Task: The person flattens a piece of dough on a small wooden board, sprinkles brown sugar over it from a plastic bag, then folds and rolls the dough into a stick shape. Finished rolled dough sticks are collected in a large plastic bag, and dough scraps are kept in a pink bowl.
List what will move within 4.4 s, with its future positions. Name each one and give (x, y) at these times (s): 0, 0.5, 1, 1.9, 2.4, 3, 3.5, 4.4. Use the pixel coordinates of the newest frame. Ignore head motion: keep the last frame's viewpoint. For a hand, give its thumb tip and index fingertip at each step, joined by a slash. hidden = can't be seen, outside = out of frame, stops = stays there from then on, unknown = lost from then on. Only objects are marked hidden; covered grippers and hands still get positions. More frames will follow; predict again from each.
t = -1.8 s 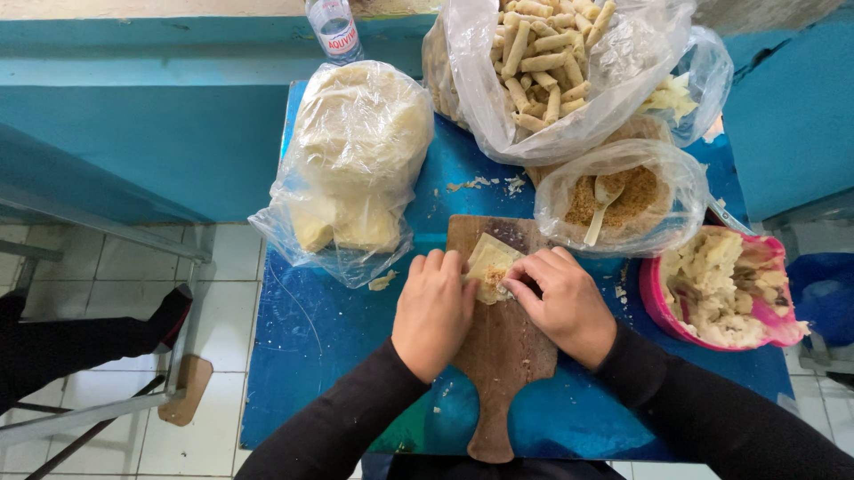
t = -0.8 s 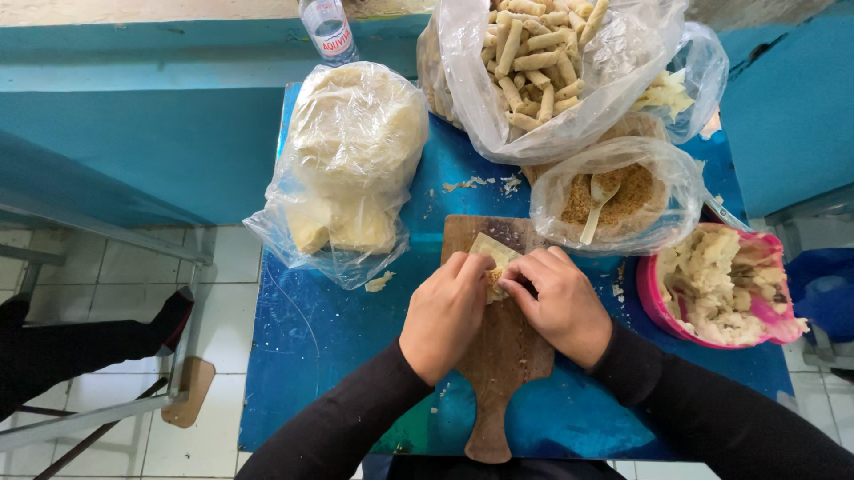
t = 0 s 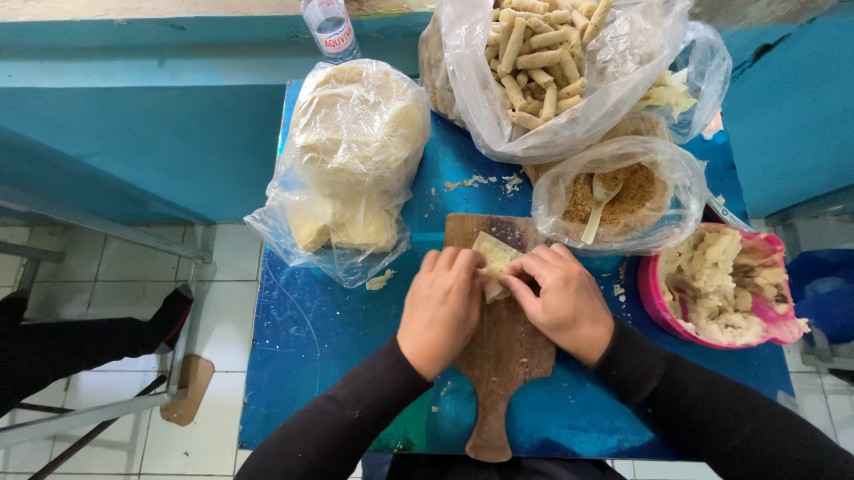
left hand: (482, 279)/(479, 267) (461, 273)/(455, 266) (478, 299)/(495, 284) (491, 275)/(489, 271) (494, 287)/(485, 274) (476, 277)/(490, 269) (490, 279)/(489, 268) (486, 280)/(488, 261)
right hand: (506, 282)/(514, 276) (508, 280)/(515, 276) (530, 291)/(510, 277) (509, 272)/(516, 271) (507, 271)/(517, 268) (519, 277)/(505, 265) (508, 283)/(500, 268) (509, 264)/(503, 258)

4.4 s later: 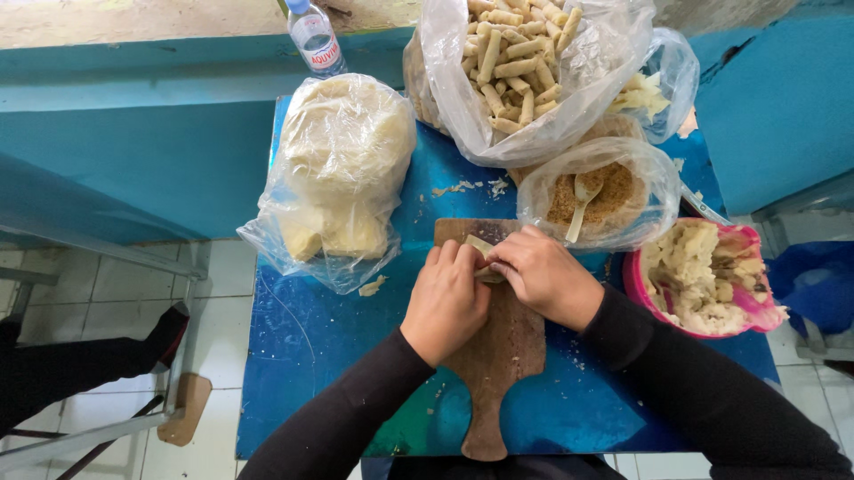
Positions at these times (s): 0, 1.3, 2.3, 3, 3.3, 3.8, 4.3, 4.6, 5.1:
left hand: (477, 283)/(478, 264) (466, 273)/(473, 260) (461, 289)/(465, 289) (483, 284)/(475, 272) (478, 272)/(471, 271) (477, 279)/(475, 274) (477, 282)/(474, 270) (477, 275)/(474, 272) (472, 265)/(467, 263)

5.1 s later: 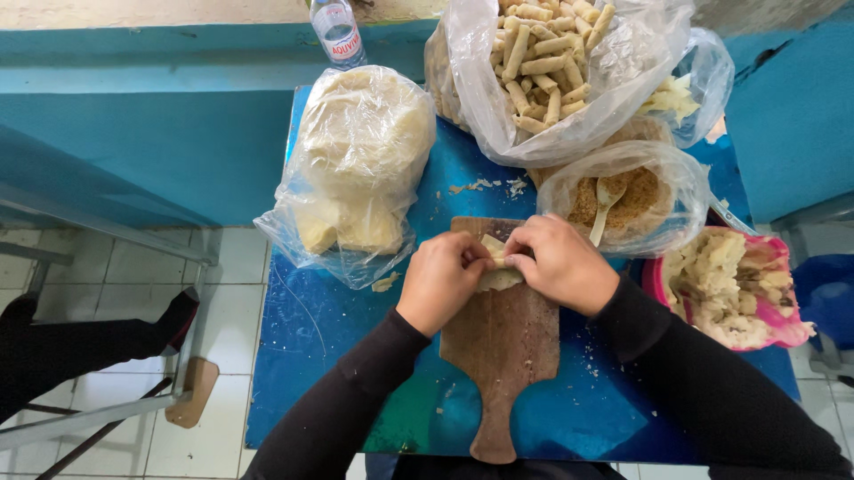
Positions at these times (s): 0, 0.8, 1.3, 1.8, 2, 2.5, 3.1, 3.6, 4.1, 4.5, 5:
thin dough wrapper rolled into a stick: (496, 259) (494, 249) (492, 244) (486, 236) (494, 229) (501, 247) hidden hidden hidden hidden hidden
thin dough wrapper rolled into a stick: (500, 280) (500, 280) (500, 280) (500, 280) (500, 280) (500, 280) (500, 280) (514, 270) (532, 297) (512, 304) (510, 307)
cream plastic spoon: (604, 207) (604, 207) (604, 207) (604, 207) (604, 207) (604, 207) (604, 207) (619, 198) (628, 195) (645, 193) (648, 200)
left hand: (485, 264)/(480, 262) (479, 259)/(483, 257) (475, 257)/(481, 252) (471, 259)/(480, 220) (475, 253)/(476, 214) (498, 255)/(500, 233) (482, 272)/(466, 270) (494, 247)/(495, 232) (516, 281)/(519, 247) (487, 297)/(494, 263) (484, 301)/(490, 260)
right hand: (510, 259)/(513, 254) (510, 254)/(504, 249) (509, 250)/(501, 245) (515, 250)/(489, 228) (512, 234)/(502, 209) (517, 253)/(511, 228) (608, 229)/(603, 200) (613, 206)/(613, 187) (649, 197)/(644, 192) (685, 190)/(678, 185) (697, 203)/(690, 198)

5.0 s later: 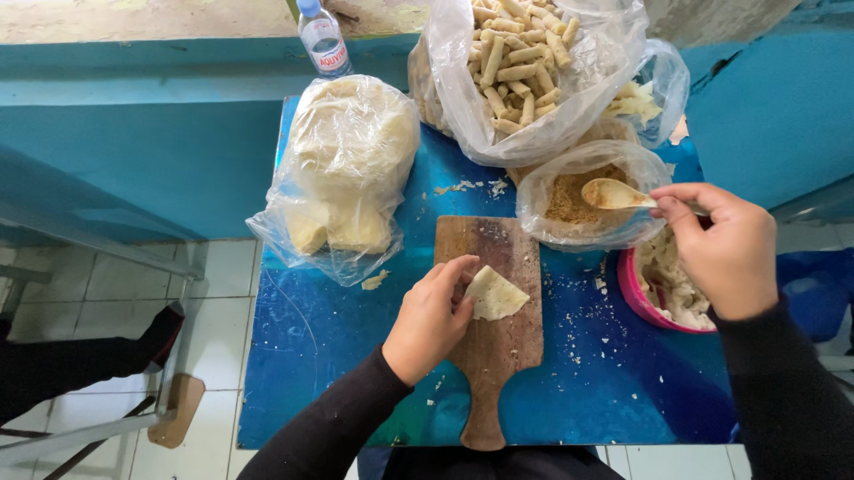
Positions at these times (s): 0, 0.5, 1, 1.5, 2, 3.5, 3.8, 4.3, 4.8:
cream plastic spoon: (619, 196) (527, 280) (509, 294) (528, 272) (607, 196) stops
left hand: (470, 298)/(475, 258) (466, 314)/(491, 252) (464, 306)/(459, 258) (460, 308)/(452, 302) (471, 300)/(465, 284) (386, 281)/(388, 276) (441, 275)/(441, 265) (468, 311)/(494, 291) (460, 309)/(446, 310)
right hand: (664, 198)/(658, 193) (565, 282)/(556, 272) (568, 328)/(534, 303) (588, 306)/(562, 285) (592, 237)/(602, 217) (514, 301)/(510, 280) (511, 328)/(477, 305) (521, 305)/(526, 297) (514, 303)/(513, 286)

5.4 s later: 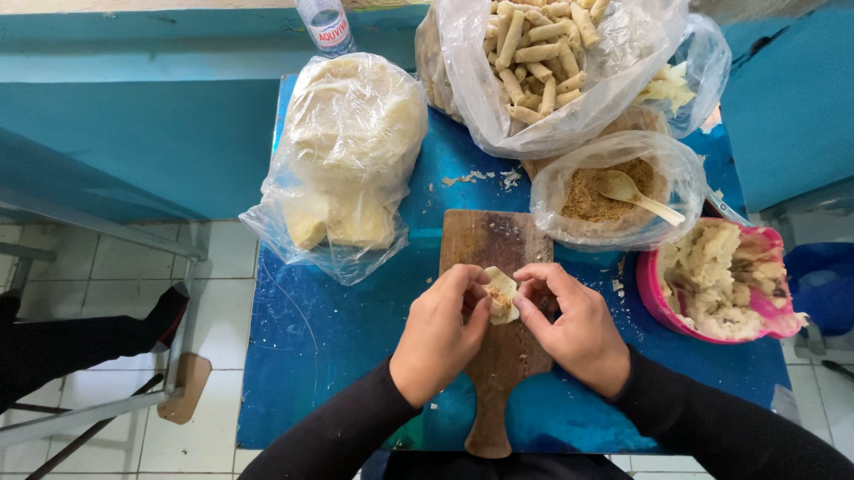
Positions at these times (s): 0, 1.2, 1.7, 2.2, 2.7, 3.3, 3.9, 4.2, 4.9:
thin dough wrapper rolled into a stick: (499, 296) (494, 284) (494, 281) (490, 276) (488, 274) (490, 279) (486, 276) (478, 267) (485, 269)
left hand: (485, 300)/(481, 279) (490, 309)/(486, 301) (480, 295)/(482, 289) (475, 295)/(482, 287) (476, 298)/(482, 287) (474, 295)/(480, 289) (468, 288)/(480, 278) (454, 274)/(471, 242) (484, 274)/(483, 263)
right hand: (517, 302)/(519, 274) (512, 305)/(511, 295) (505, 296)/(504, 284) (503, 291)/(501, 287) (501, 295)/(495, 286) (504, 289)/(498, 283) (512, 294)/(490, 276) (512, 282)/(486, 254) (512, 287)/(494, 258)

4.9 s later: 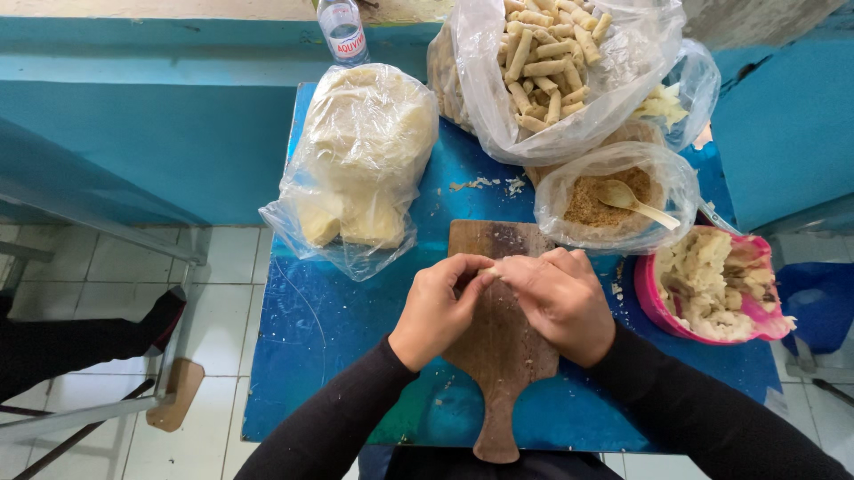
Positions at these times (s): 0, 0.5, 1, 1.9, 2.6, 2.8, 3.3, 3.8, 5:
thin dough wrapper rolled into a stick: (490, 272) (505, 280) (526, 311) (544, 326) (545, 327) (544, 326) (543, 325) stops
left hand: (488, 276)/(487, 266) (499, 293)/(499, 270) (521, 315)/(528, 300) (539, 336)/(551, 321) (539, 335)/(553, 321) (539, 332)/(553, 318) (537, 330)/(551, 316) stops
right hand: (515, 289)/(499, 261) (529, 302)/(536, 254) (672, 350)/(687, 333) (710, 364)/(731, 329) (682, 364)/(703, 330) (645, 381)/(635, 325) (581, 361)/(553, 321) (590, 359)/(563, 336) (606, 348)/(565, 331)

